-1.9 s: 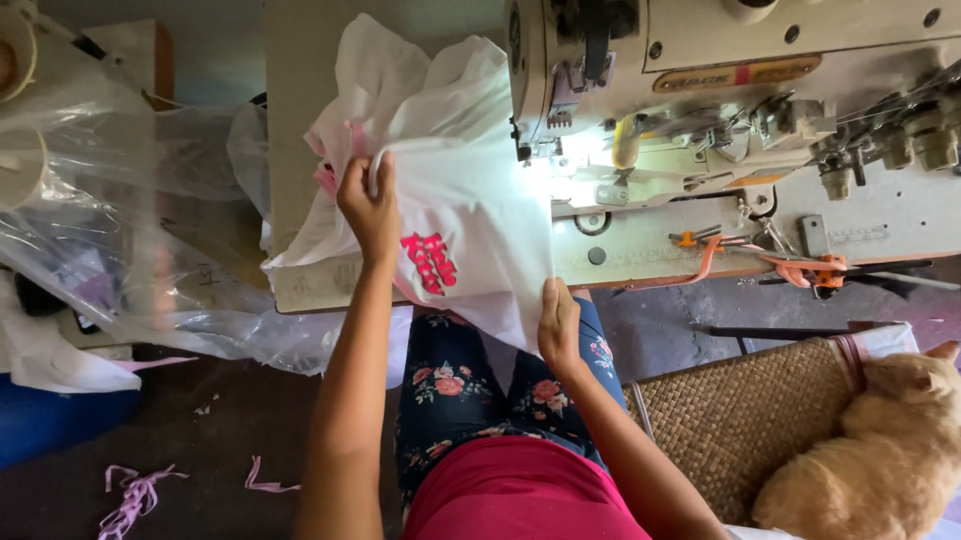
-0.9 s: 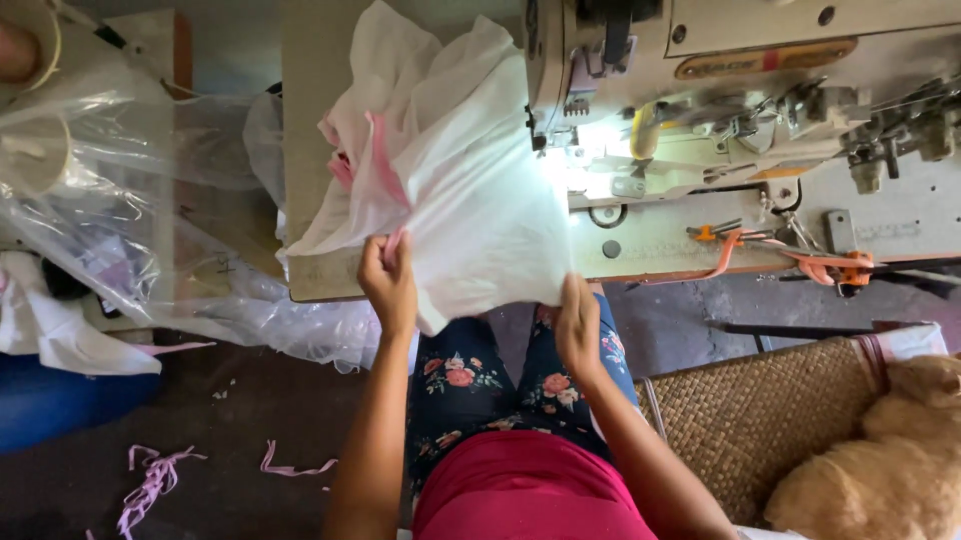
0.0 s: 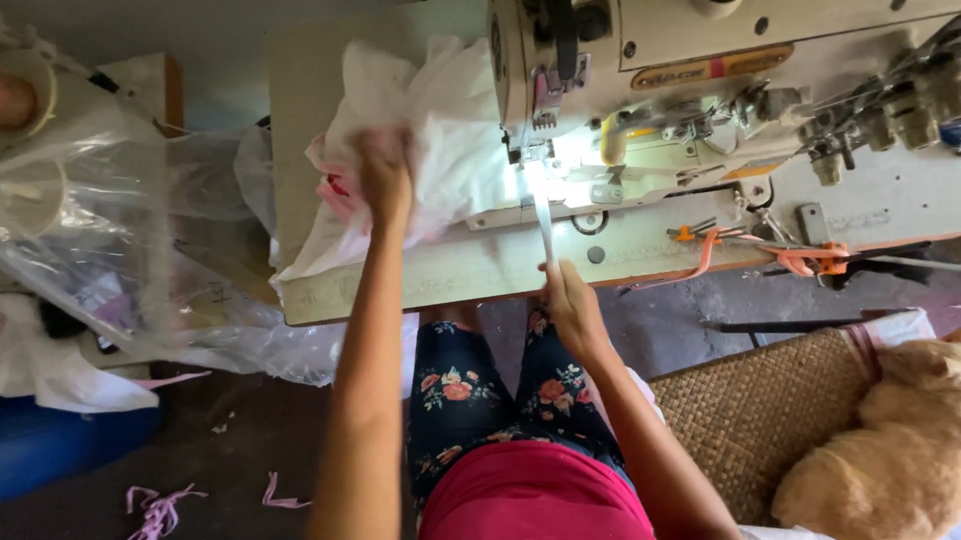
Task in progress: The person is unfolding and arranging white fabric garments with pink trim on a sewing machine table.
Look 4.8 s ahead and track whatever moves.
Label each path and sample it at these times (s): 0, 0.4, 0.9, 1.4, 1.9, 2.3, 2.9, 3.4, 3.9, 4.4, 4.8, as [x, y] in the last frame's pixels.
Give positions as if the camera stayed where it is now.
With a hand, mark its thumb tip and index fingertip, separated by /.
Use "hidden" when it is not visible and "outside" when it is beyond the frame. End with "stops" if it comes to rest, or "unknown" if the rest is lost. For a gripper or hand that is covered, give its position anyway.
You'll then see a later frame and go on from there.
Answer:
white garment with pink trim: [428, 158] [396, 167] [396, 167] [396, 167] [396, 167] [396, 167] hidden hidden hidden hidden hidden
white garment with pink trim: [638, 393] [617, 324] [536, 312] [513, 305] [521, 303] [508, 275] [481, 232] [491, 249] [469, 234] [477, 229] [473, 241]
left hand: [397, 134]/[376, 132] [455, 191]/[464, 196] [469, 228]/[494, 244] [456, 194]/[456, 193] [479, 208]/[469, 205] [468, 161]/[451, 160] [423, 67]/[413, 81] [428, 261]/[416, 259] [402, 170]/[393, 179] [426, 293]/[415, 289] [392, 246]/[389, 263]
right hand: [562, 273]/[550, 282] [606, 363]/[612, 358] [566, 263]/[569, 255] [565, 253]/[561, 260] [571, 304]/[559, 318] [559, 279]/[548, 302] [541, 238]/[542, 265] [550, 236]/[535, 246] [551, 258]/[538, 278] [551, 224]/[534, 241] [560, 304]/[545, 335]

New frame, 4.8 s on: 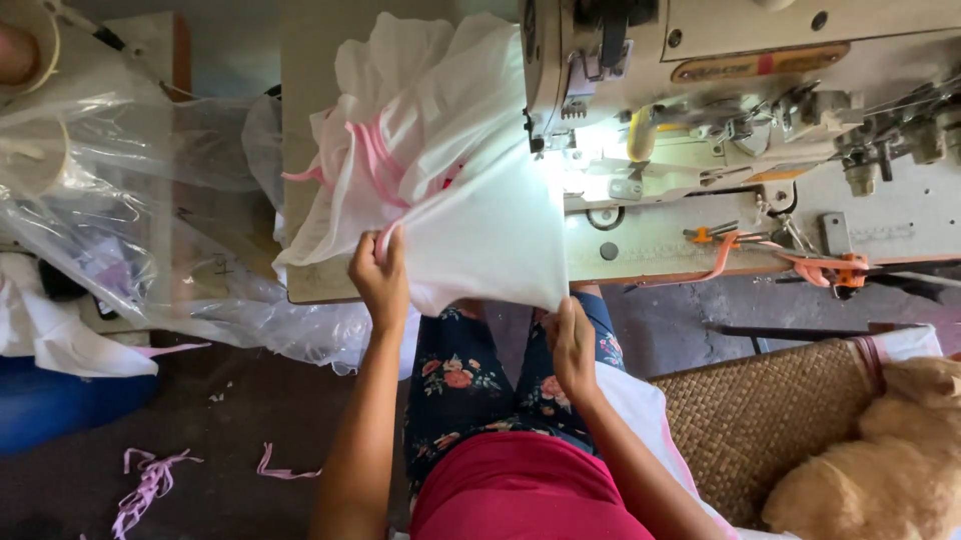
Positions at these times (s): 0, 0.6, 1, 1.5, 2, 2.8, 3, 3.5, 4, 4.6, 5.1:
white garment with pink trim: [483, 233] [459, 170] [456, 152] [435, 159] [435, 159] [435, 159] [435, 159] [435, 159] hidden hidden hidden
white garment with pink trim: [638, 420] [620, 355] [604, 324] [614, 326] [621, 289] [502, 284] [500, 279] [521, 311] [508, 260] [491, 223] [488, 238]
pile of white garments with pink trim: [375, 135] [375, 135] [392, 131] [350, 135] [346, 151] stops
left hand: [397, 231]/[394, 247] [380, 121]/[371, 142] [397, 114]/[376, 104] [399, 184]/[396, 184] [450, 214]/[474, 232] [480, 196]/[467, 195] [479, 196]/[465, 196] [499, 223]/[489, 215] [486, 169]/[472, 164] [472, 193]/[418, 160] [410, 211]/[404, 224]
right hand: [567, 299]/[549, 330] [552, 246]/[545, 274] [623, 307]/[626, 304] [638, 328]/[640, 331] [538, 482]/[515, 465] [545, 261]/[552, 251] [553, 246]/[550, 244] [577, 326]/[568, 333] [563, 267]/[554, 281] [553, 208]/[542, 229] [566, 280]/[544, 295]

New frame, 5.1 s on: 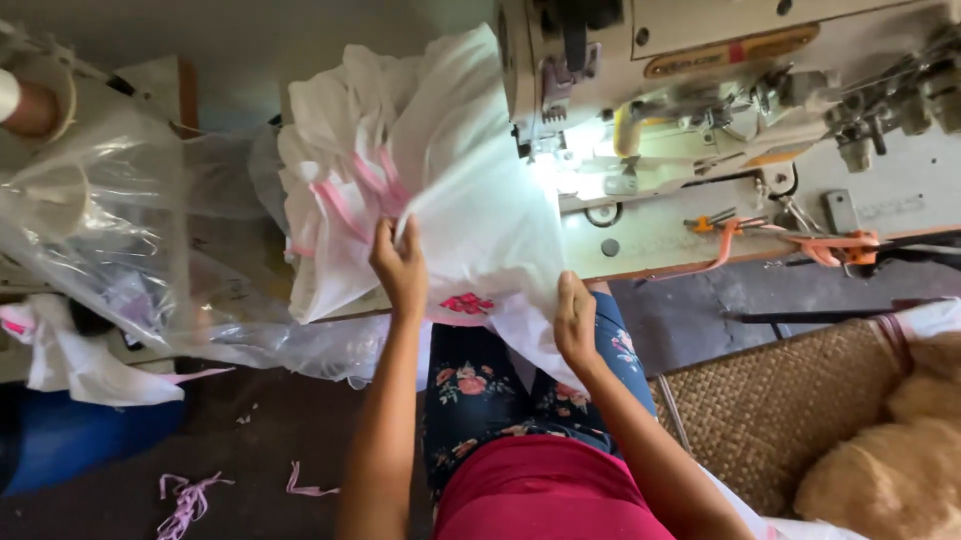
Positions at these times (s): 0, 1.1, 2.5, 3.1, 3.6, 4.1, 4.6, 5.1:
white garment with pink trim: [488, 240] [479, 208] [426, 155] [421, 144] [421, 144] [421, 144] hidden hidden
white garment with pink trim: hidden hidden [597, 314] [543, 308] [528, 295] [523, 281] [495, 250] [497, 258]
left hand: [411, 220]/[406, 233] [468, 282]/[439, 269] [369, 134]/[358, 148] [475, 237]/[510, 269] [462, 189]/[459, 197] [474, 179]/[462, 177] [458, 95]/[438, 103] [429, 283]/[415, 273]
right hand: [569, 276]/[548, 292] [554, 219]/[542, 240] [629, 340]/[644, 332] [552, 358]/[544, 324] [604, 311]/[587, 325] [575, 285]/[570, 297] [554, 229]/[554, 255] [563, 230]/[551, 250]

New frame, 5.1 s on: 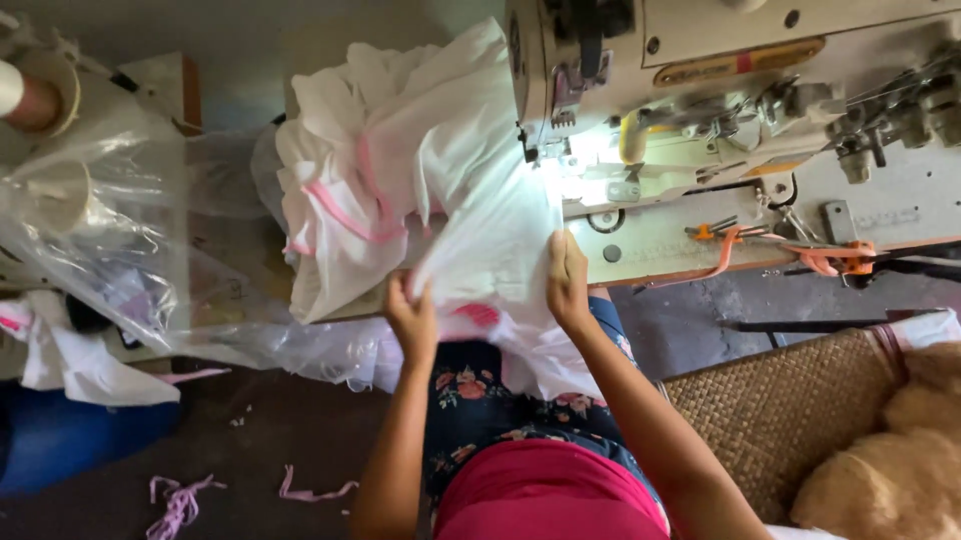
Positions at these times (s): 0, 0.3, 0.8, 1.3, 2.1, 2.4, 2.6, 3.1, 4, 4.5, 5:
white garment with pink trim: [495, 262] [490, 254] [480, 223] [477, 206] [470, 208] [454, 176] [445, 157] [418, 170] [441, 182] stops
white garment with pink trim: hidden hidden hidden hidden [647, 413] [645, 385] [627, 341] [600, 306] [612, 312] [613, 307] [599, 369]
pile of white garments with pink trim: [360, 158] [360, 158] [360, 158] [360, 158] [360, 158] [360, 158] [360, 158] [330, 144] [344, 178] stops
left hand: [428, 286]/[414, 276] [402, 216]/[395, 222] [392, 133]/[382, 145] [475, 283]/[433, 252] [390, 190]/[384, 199] [384, 147]/[378, 154] [368, 114]/[363, 112] [362, 174]/[274, 132] [405, 280]/[388, 252] [530, 302]/[530, 286] [565, 385]/[580, 402]
right hand: [562, 236]/[549, 256] [566, 284]/[555, 308] [564, 278]/[555, 300] [556, 216]/[546, 236] [570, 321]/[560, 355] [562, 280]/[557, 310] [556, 235]/[552, 266] [610, 315]/[601, 314] [647, 346]/[646, 347] [644, 339]/[649, 344] [543, 431]/[528, 398]

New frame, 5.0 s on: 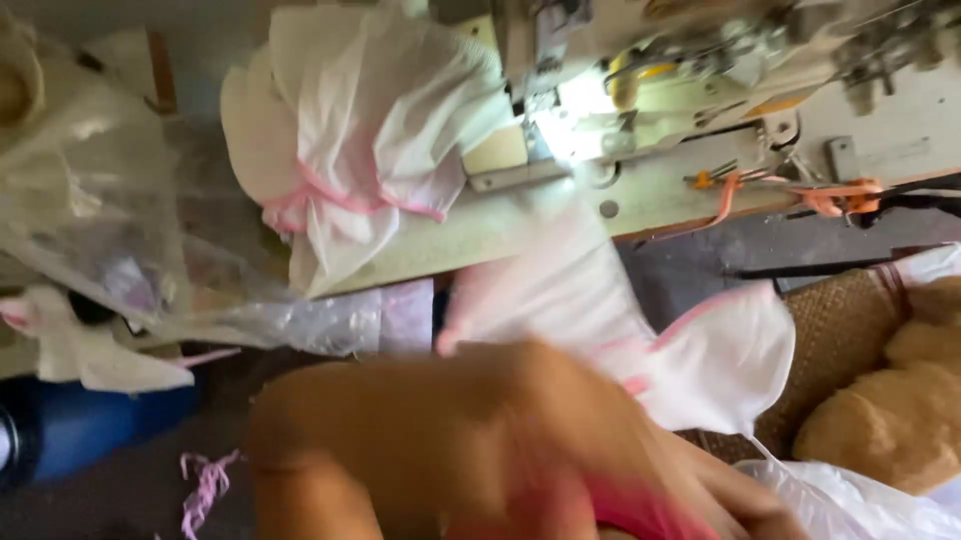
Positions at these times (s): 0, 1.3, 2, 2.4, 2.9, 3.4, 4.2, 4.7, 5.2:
white garment with pink trim: [601, 315] [523, 243] [533, 261] [513, 234] [494, 205] [507, 218] [488, 168] [486, 165] [471, 164]
left hand: [561, 333]/[579, 349] [453, 143]/[446, 147] [476, 162]/[461, 159] [463, 112]/[445, 106] outside [461, 237]/[445, 228] [400, 71]/[394, 84] [432, 236]/[421, 235] [389, 164]/[388, 180]
right hand: [546, 377]/[529, 347] [563, 209]/[567, 207] [580, 260]/[566, 281] [564, 223]/[558, 249] [552, 219]/[552, 247] [554, 175]/[541, 194] [558, 199]/[546, 222] [558, 176]/[545, 188] [573, 277]/[569, 303]

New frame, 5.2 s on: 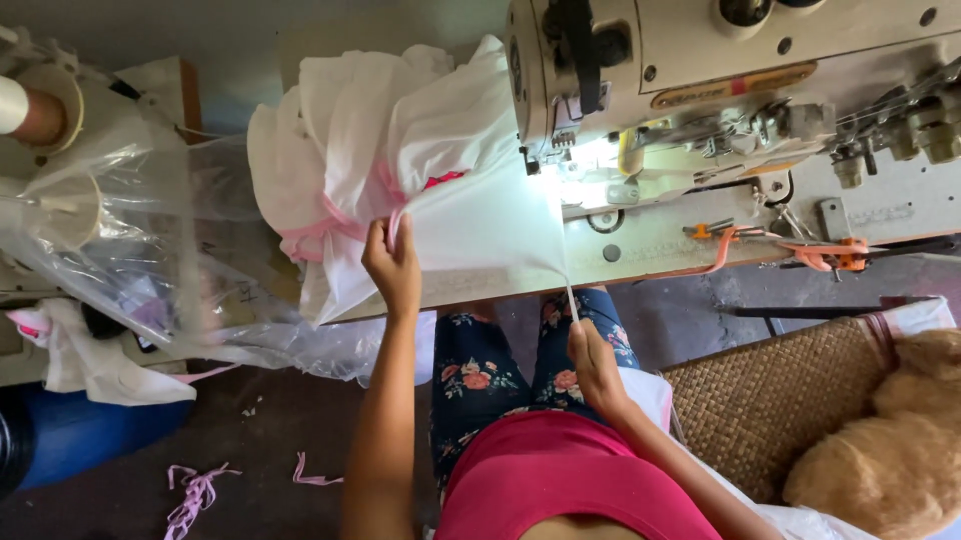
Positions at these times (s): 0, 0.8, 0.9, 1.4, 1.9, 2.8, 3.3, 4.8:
white garment with pink trim: [480, 218] [429, 151] [443, 154] [459, 147] [459, 147] hidden hidden hidden
white garment with pink trim: [646, 397] [631, 354] [643, 358] [520, 339] [524, 279] [521, 259] [504, 254] [488, 207]
pile of white garments with pink trim: [338, 165] [344, 163] [360, 165] [345, 171] stops
left hand: [404, 219]/[402, 233] [380, 160]/[325, 143] [409, 189]/[366, 169] [474, 220]/[466, 208] [458, 188]/[456, 196] [484, 166]/[470, 166] [469, 158]/[419, 123] [491, 260]/[425, 233]
right hand: [575, 326]/[571, 351] [630, 346]/[633, 336] [667, 366]/[667, 356] [621, 393]/[627, 394] [575, 264]/[570, 272] [568, 268]/[562, 269] [558, 219]/[547, 236] [562, 225]/[548, 235]

